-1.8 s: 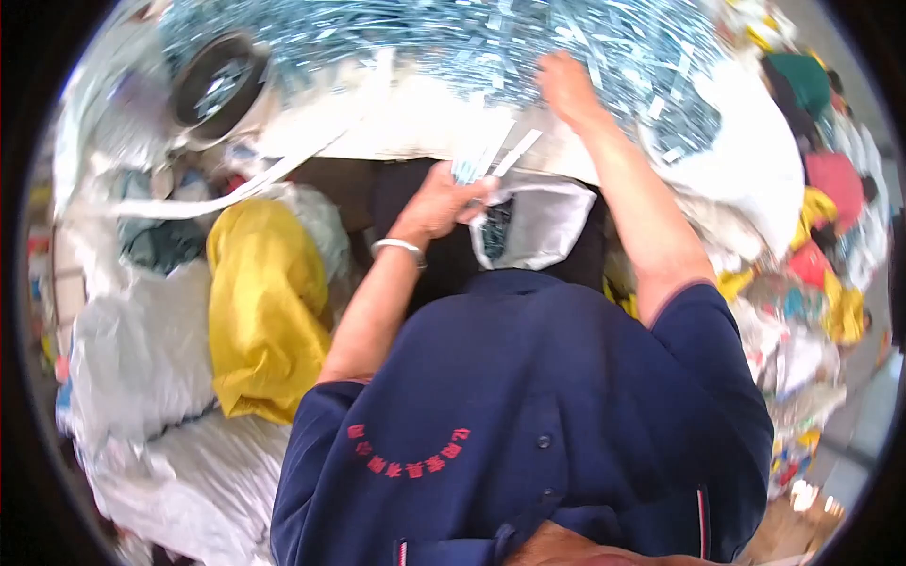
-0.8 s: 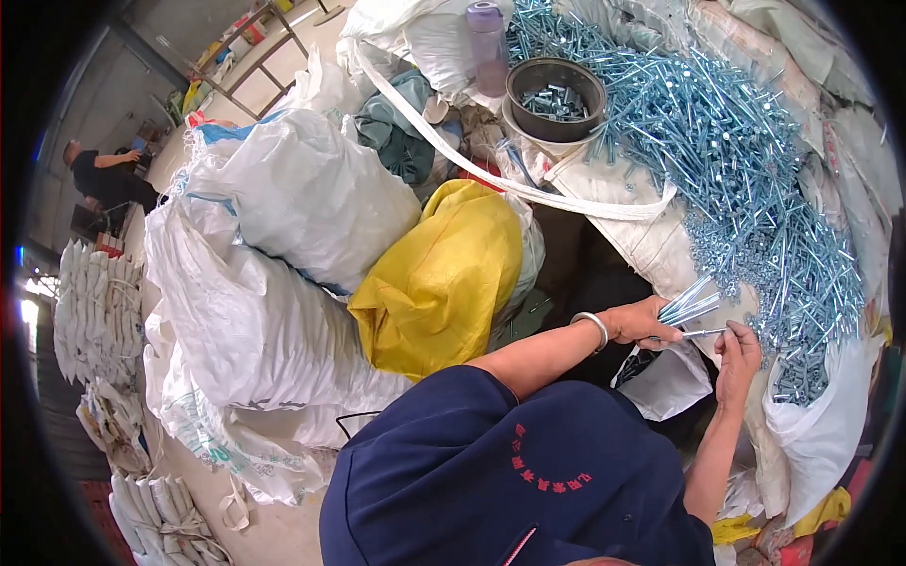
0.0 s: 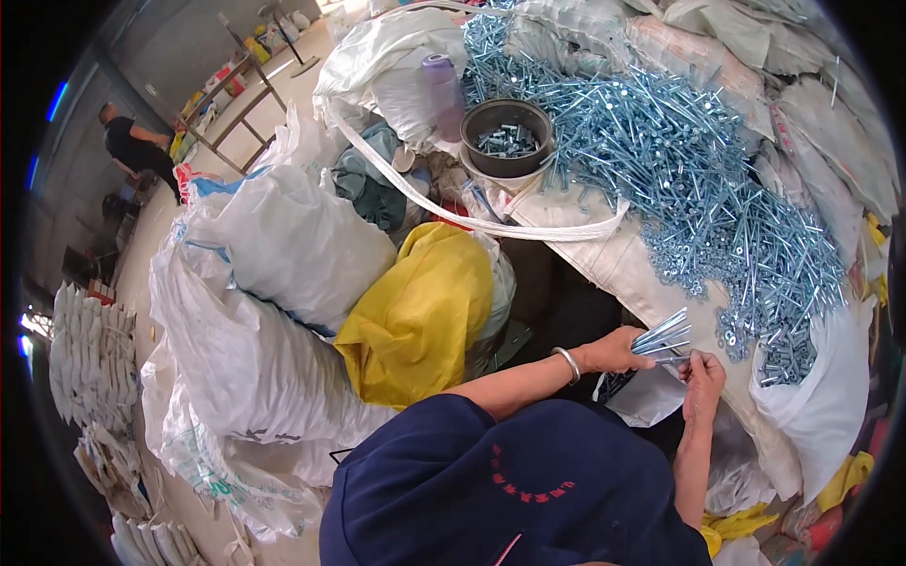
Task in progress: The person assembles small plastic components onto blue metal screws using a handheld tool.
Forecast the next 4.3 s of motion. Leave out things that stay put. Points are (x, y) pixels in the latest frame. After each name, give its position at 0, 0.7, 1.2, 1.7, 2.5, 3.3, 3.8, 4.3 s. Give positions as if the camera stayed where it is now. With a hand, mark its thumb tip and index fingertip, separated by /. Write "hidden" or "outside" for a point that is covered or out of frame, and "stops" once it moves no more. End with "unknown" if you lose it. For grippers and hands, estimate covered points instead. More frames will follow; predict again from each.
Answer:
bunch of long blue metal screws: (658, 337) (677, 324) (666, 255) (717, 268) (724, 269) stops
blue screw with sleeve: (672, 359) (696, 347) (701, 314) stops
left hand: (653, 365)/(650, 357) (677, 353)/(676, 350) (675, 292)/(667, 287) (714, 300)/(707, 287) (721, 298)/(714, 279) stops
right hand: (697, 353)/(691, 354) (699, 344)/(692, 346) (713, 305)/(708, 306) (684, 310)/(692, 309) (738, 310)/(730, 288) (729, 306)/(714, 286) (730, 309)/(724, 290) (689, 310)/(693, 313)

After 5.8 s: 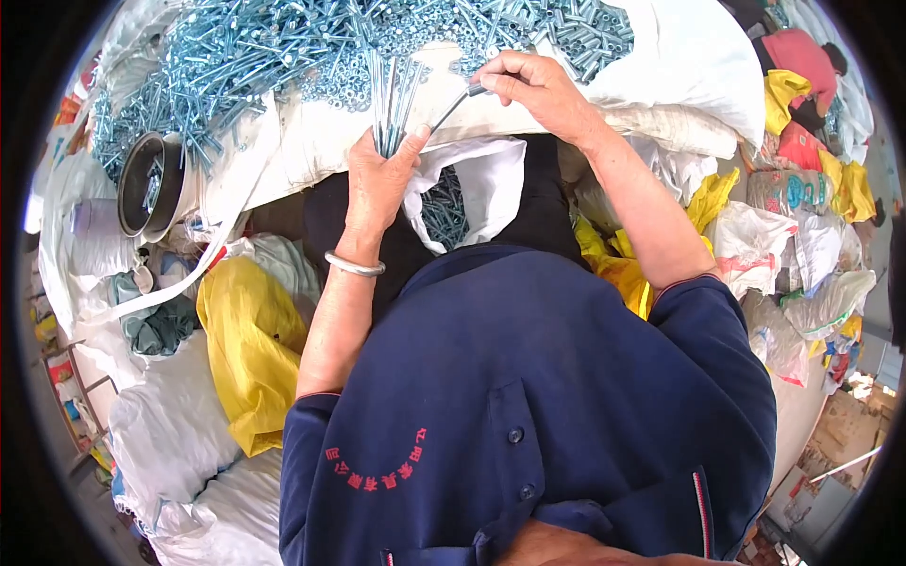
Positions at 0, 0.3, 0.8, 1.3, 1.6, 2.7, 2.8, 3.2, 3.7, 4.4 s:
bunch of long blue metal screws: (391, 110) (397, 115) (373, 119) (358, 125) (355, 132) (365, 131) stops
blue screw with sleeve: (449, 113) (448, 131) (420, 129) (405, 129) (399, 135) (414, 125) (418, 124) (417, 121) (409, 128) (405, 127)
left hand: (425, 129)/(413, 141) (426, 142)/(405, 149) (395, 131)/(396, 146) (382, 135)/(385, 148) (378, 142)/(382, 154) (399, 149)/(391, 162) (403, 147)/(390, 163) (404, 146)/(382, 160) (391, 138)/(393, 147) (390, 137)/(391, 147)
right hand: (487, 79)/(476, 82) (468, 105)/(463, 111) (465, 69)/(464, 67) (458, 70)/(460, 64) (449, 70)/(449, 65) (427, 115)/(415, 103) (430, 120)/(417, 106) (434, 112)/(425, 98) (473, 45)/(464, 40) (428, 74)/(428, 68)

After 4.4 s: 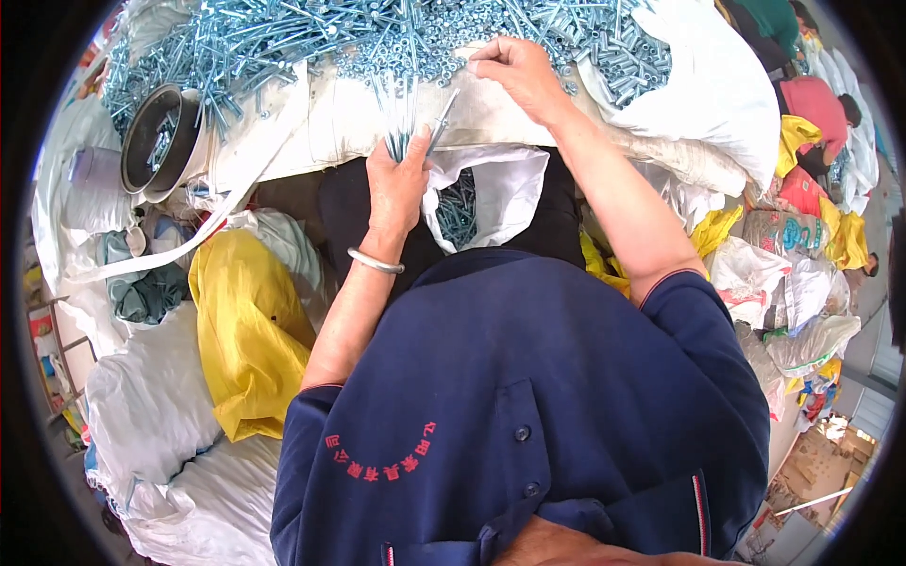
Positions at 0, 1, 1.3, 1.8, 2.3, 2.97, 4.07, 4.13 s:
bunch of long blue metal screws: (399, 120) (386, 122) (341, 97) (402, 40) (415, 40) (437, 36) stops
blue screw with sleeve: (442, 122) (435, 135) (451, 85) (429, 97) (442, 104) stops
left hand: (426, 129)/(423, 139) (402, 125)/(412, 138) (378, 104)/(374, 113) (431, 65)/(423, 64) (448, 67)/(433, 66) (463, 63)/(439, 58) stops
right hand: (471, 72)/(472, 67) (452, 113)/(439, 118) (455, 68)/(448, 63) (427, 111)/(436, 101) (459, 76)/(445, 64) (489, 64)/(470, 51) (440, 103)/(443, 99) (438, 106)/(444, 103)

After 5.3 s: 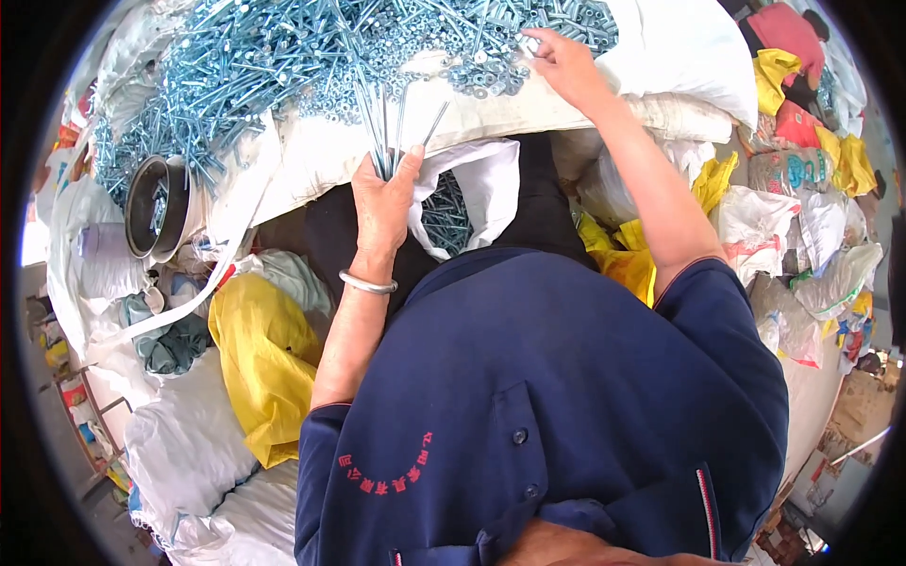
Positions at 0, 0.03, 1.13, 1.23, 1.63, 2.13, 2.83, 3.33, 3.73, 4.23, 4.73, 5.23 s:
bunch of long blue metal screws: (381, 133) (380, 135) (343, 154) (331, 161) (333, 156) (342, 154) (343, 146) (340, 145) (324, 138) (326, 139) (338, 142) (335, 149)
blue screw with sleeve: (432, 130) (430, 132) (371, 161) (358, 170) (355, 174) (362, 174) (353, 174) (352, 170) (336, 170) (340, 170) (355, 163) (353, 171)
left hand: (416, 151)/(411, 162) (417, 152)/(411, 164) (349, 159)/(363, 172) (337, 168)/(354, 181) (336, 170)/(354, 187) (343, 172)/(358, 189) (342, 167)/(356, 172) (338, 166)/(358, 177) (326, 167)/(349, 173) (329, 165)/(350, 175) (337, 164)/(359, 175) (333, 170)/(357, 183)
right hand: (538, 62)/(529, 46) (529, 62)/(519, 44) (480, 81)/(467, 73) (481, 81)/(467, 71) (462, 78)/(446, 72) (456, 85)/(442, 82) (420, 121)/(420, 112) (415, 122)/(415, 111) (419, 117)/(420, 110) (424, 113)/(427, 107) (450, 92)/(443, 83) (426, 101)/(421, 93)

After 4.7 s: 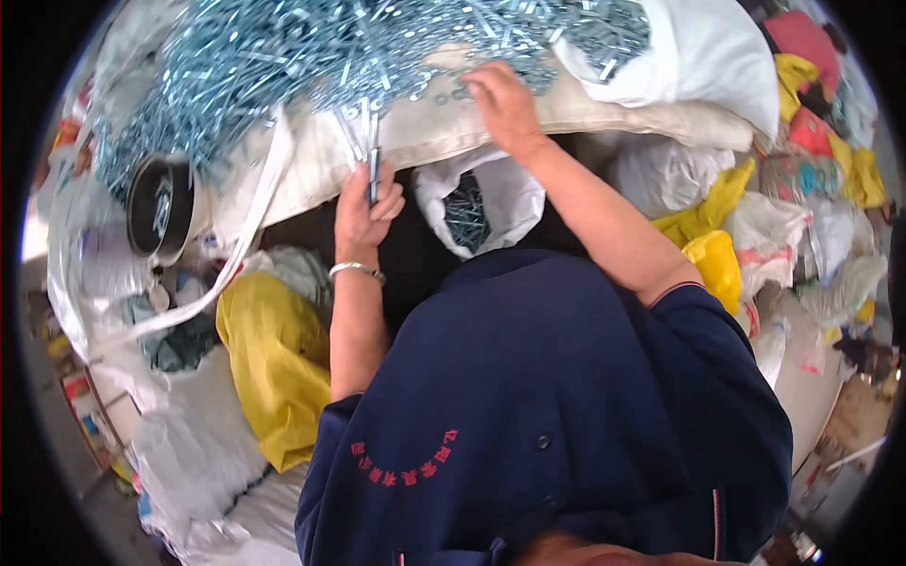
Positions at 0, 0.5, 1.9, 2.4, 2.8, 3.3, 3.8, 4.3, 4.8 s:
bunch of long blue metal screws: (355, 139) (352, 146) (357, 148) (357, 148) (363, 145) (369, 146) stops
blue screw with sleeve: (374, 161) (372, 170) (378, 167) (379, 168) (389, 159) (392, 163) (395, 160) stops
left hand: (355, 162)/(377, 174) (350, 168)/(376, 182) (358, 165)/(377, 181) (361, 166)/(379, 180) (374, 163)/(386, 175) (381, 159)/(391, 169) (375, 157)/(391, 174) (384, 158)/(394, 171) (390, 161)/(397, 167)
right hand: (474, 88)/(467, 78) (447, 96)/(442, 87) (422, 97)/(420, 87) (425, 98)/(421, 93) (415, 105)/(407, 94) (410, 129)/(397, 118) (478, 56)/(471, 50) (444, 66)/(436, 59) (415, 114)/(408, 108)

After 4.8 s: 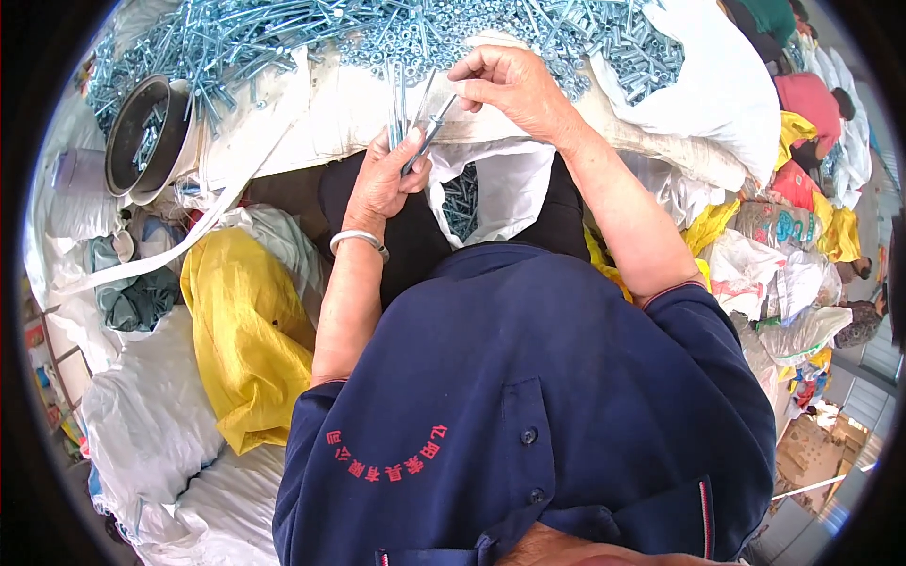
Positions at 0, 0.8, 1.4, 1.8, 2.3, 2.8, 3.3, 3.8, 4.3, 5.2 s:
bunch of long blue metal screws: (402, 108) (409, 111) (400, 132) (372, 83) (419, 22) (419, 14) (438, 18) (445, 21) (450, 24) (435, 19)
blue screw with sleeve: (429, 134) (436, 142) (464, 84) stops
left hand: (416, 131)/(420, 140) (423, 131)/(428, 142) (401, 116)/(413, 134) (419, 104)/(424, 98) (456, 55)/(450, 45) (459, 49)/(446, 44) (473, 46)/(455, 41) (476, 50)/(452, 45) (484, 53)/(458, 45) (478, 52)/(444, 45)
right hand: (459, 89)/(451, 82) (448, 129)/(448, 131) (487, 64)/(470, 62) (463, 85)/(462, 80) (456, 90)/(460, 86) (445, 91)/(460, 81) (504, 53)/(490, 33) (508, 50)/(487, 31) (505, 52)/(490, 28) (453, 97)/(460, 90)

